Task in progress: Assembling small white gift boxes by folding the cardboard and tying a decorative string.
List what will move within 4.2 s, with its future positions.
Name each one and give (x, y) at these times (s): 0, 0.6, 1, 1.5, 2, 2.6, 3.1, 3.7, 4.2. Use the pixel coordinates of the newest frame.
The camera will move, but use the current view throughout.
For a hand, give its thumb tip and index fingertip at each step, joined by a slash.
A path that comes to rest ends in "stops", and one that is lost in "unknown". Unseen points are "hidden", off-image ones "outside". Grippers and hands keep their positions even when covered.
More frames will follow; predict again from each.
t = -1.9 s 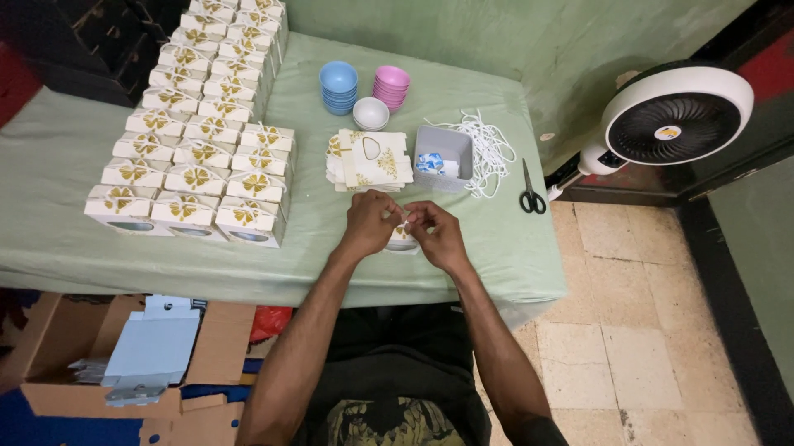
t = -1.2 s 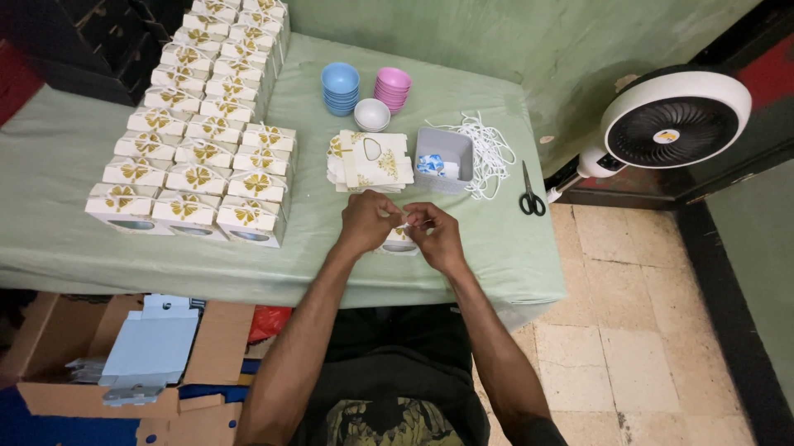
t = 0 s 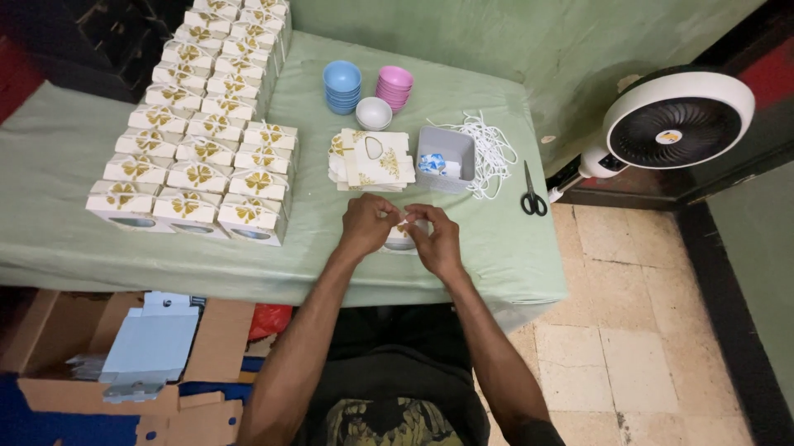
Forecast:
left hand: (396, 214)/(397, 215) (401, 218)/(399, 219) (397, 217)/(399, 220) (395, 214)/(396, 216) (391, 211)/(394, 213) (389, 212)/(391, 216) (390, 212)/(390, 215) (371, 226)/(366, 210) (383, 236)/(374, 211)
right hand: (407, 227)/(406, 209) (406, 229)/(402, 214) (404, 228)/(404, 217) (404, 225)/(400, 225) (404, 226)/(403, 225) (402, 225)/(403, 225) (400, 226)/(404, 224) (414, 242)/(430, 209) (400, 251)/(414, 219)

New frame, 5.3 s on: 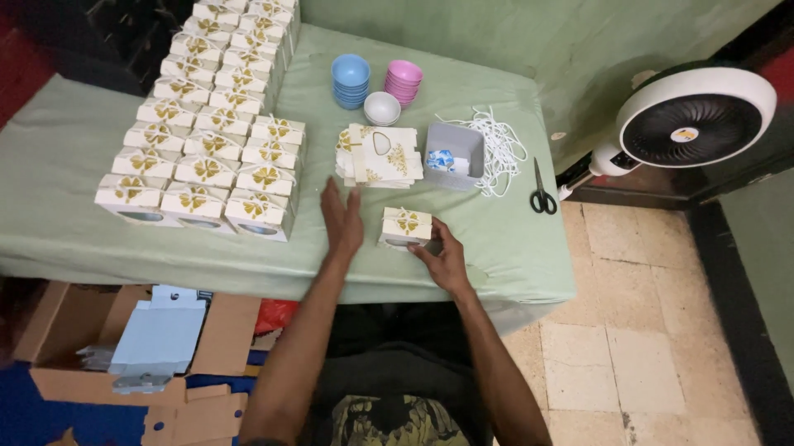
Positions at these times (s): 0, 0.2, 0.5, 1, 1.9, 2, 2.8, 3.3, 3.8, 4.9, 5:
white gift box with gold bow and string: (406, 228) (406, 228) (405, 229) (406, 228) (400, 231) (401, 233) (404, 222) (394, 211) (375, 195) (339, 138) (337, 136)
stack of flat white box blanks: (378, 157) (378, 154) (380, 151) (383, 145) (383, 139) (384, 138) (396, 128) stops
white and gold foldable box blank: (386, 155) (386, 152) (387, 149) (389, 145) (387, 140) (388, 140) (400, 130) stops
left hand: (354, 189)/(331, 180) (382, 189)/(329, 155) (367, 197)/(330, 155) (367, 183)/(336, 147) (373, 177)/(343, 138) (375, 175)/(346, 137) (374, 212)/(380, 202) (394, 225)/(370, 188) (384, 223)/(343, 179) (374, 211)/(340, 181) (373, 209)/(339, 181)
right hand: (407, 249)/(424, 217) (409, 248)/(426, 217) (408, 251)/(425, 218) (410, 249)/(426, 218) (405, 250)/(422, 221) (404, 251)/(421, 223) (406, 246)/(427, 220) (394, 244)/(420, 226) (392, 224)/(403, 181) (340, 159)/(363, 136) (338, 157)/(360, 132)

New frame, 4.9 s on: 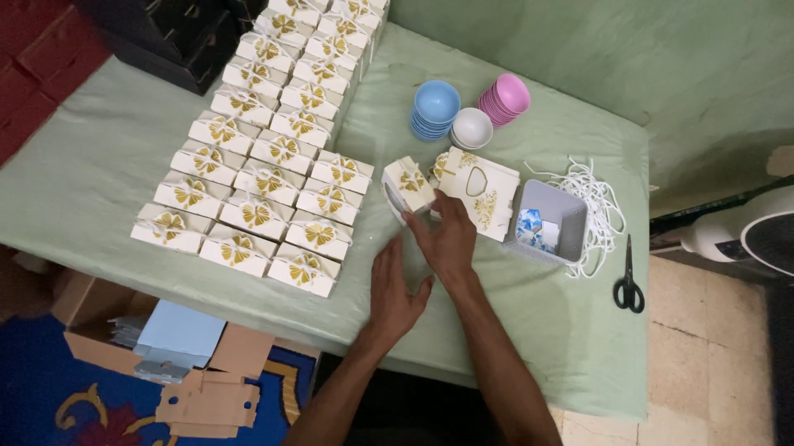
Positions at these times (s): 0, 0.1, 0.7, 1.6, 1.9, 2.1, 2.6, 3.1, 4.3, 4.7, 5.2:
white gift box with gold bow and string: (408, 187) (406, 184) (402, 164) (382, 152) (371, 151) (368, 149) (363, 148) (361, 147) stops
stack of small white bowls: (471, 129) (471, 129) (471, 129) (471, 129) (471, 129) (471, 129) (471, 129) (471, 129) (473, 115) (475, 123) (500, 136)
right hand: (404, 215)/(436, 192) (403, 211)/(433, 187) (406, 189)/(431, 162) (393, 176)/(412, 142) (386, 179)/(401, 140) (396, 188)/(407, 140) (396, 194)/(392, 152) (395, 193)/(387, 158) (451, 127)/(459, 118) (467, 139)/(480, 140) (487, 150)/(505, 157)

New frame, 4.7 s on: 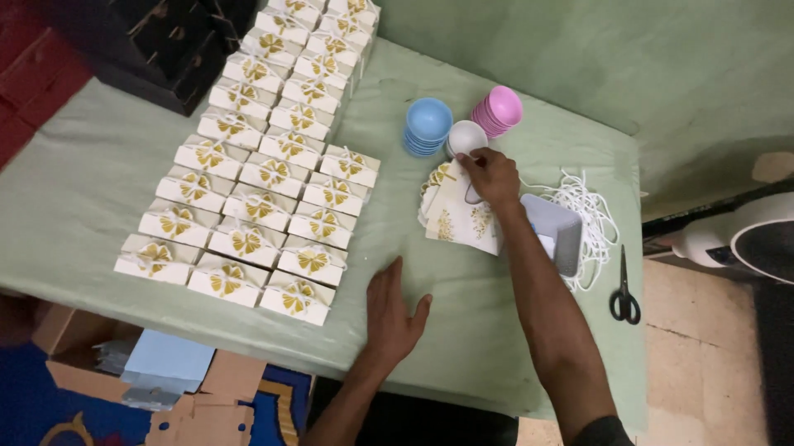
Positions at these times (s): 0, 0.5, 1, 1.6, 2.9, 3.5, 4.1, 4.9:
stack of flat white box blanks: (462, 208) (462, 208) (462, 208) (462, 208) (472, 206) (476, 205) (471, 204) (479, 207)
white and gold foldable box blank: (468, 211) (468, 211) (468, 211) (468, 211) (479, 207) (486, 206) (482, 205) (496, 209)
stack of small white bowls: (466, 139) (492, 152) (505, 156) stops
stack of small blue bowls: (427, 126) (427, 126) (427, 126) (445, 125) (463, 130) stops
left hand: (427, 295)/(399, 258) (427, 296)/(399, 259) (429, 295)/(399, 259) (428, 297)/(398, 260) (445, 249)/(412, 191) (443, 242)/(421, 199) (442, 234)/(421, 195) (443, 235)/(419, 202)
right hand: (459, 155)/(472, 155) (480, 166)/(497, 172) (452, 159)/(477, 130) (434, 149)/(448, 140) (470, 259)/(490, 204) (480, 249)/(490, 200) (482, 249)/(489, 199) (464, 271)/(482, 247)

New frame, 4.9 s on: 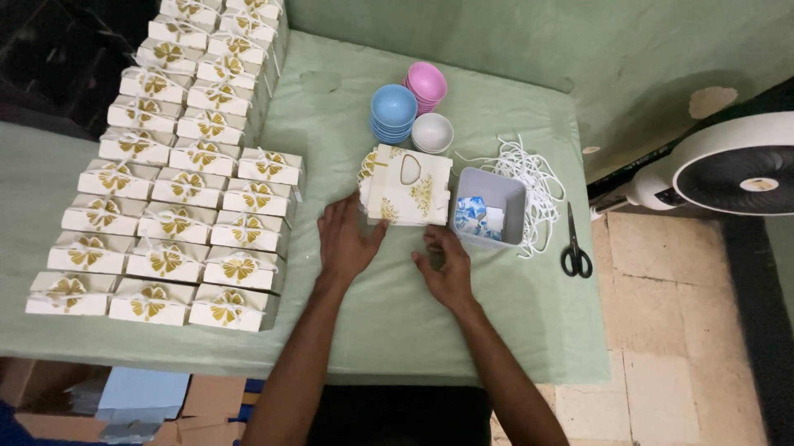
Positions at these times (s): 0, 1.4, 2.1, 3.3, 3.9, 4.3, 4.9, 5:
white and gold foldable box blank: (411, 187) (412, 186) (414, 185) (414, 186) (404, 196) (408, 212) (427, 230) (428, 235)
left hand: (386, 221)/(358, 192) (390, 214)/(371, 184) (379, 208)/(366, 192) (380, 208)/(373, 215) (359, 212)/(359, 217) (359, 227)/(360, 230) (381, 242)/(374, 248) (395, 254)/(374, 242)
right hand: (415, 254)/(429, 227) (416, 255)/(431, 228) (402, 253)/(408, 220) (399, 254)/(407, 223) (417, 245)/(421, 257) (454, 244)/(440, 243) stops

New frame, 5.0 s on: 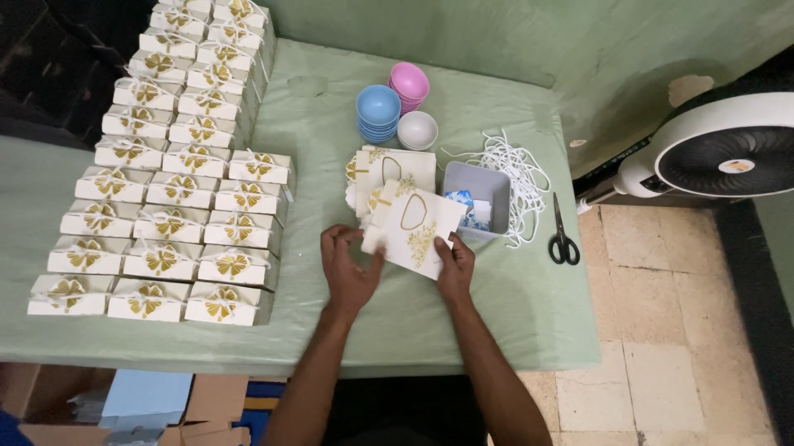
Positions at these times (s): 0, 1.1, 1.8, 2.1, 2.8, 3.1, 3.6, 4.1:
white and gold foldable box blank: (416, 228) (408, 269) stops
left hand: (384, 247)/(363, 236) (426, 317)/(418, 241) (436, 312)/(420, 241) (432, 302)/(416, 237) (432, 309)/(417, 239) (431, 310)/(416, 239) stops
right hand: (437, 237)/(430, 239) (449, 266)/(446, 272) (452, 264)/(447, 269) (455, 265)/(452, 267) (507, 297)/(504, 288) (525, 310)/(527, 292) (446, 270)/(443, 264) (445, 271)/(446, 262)

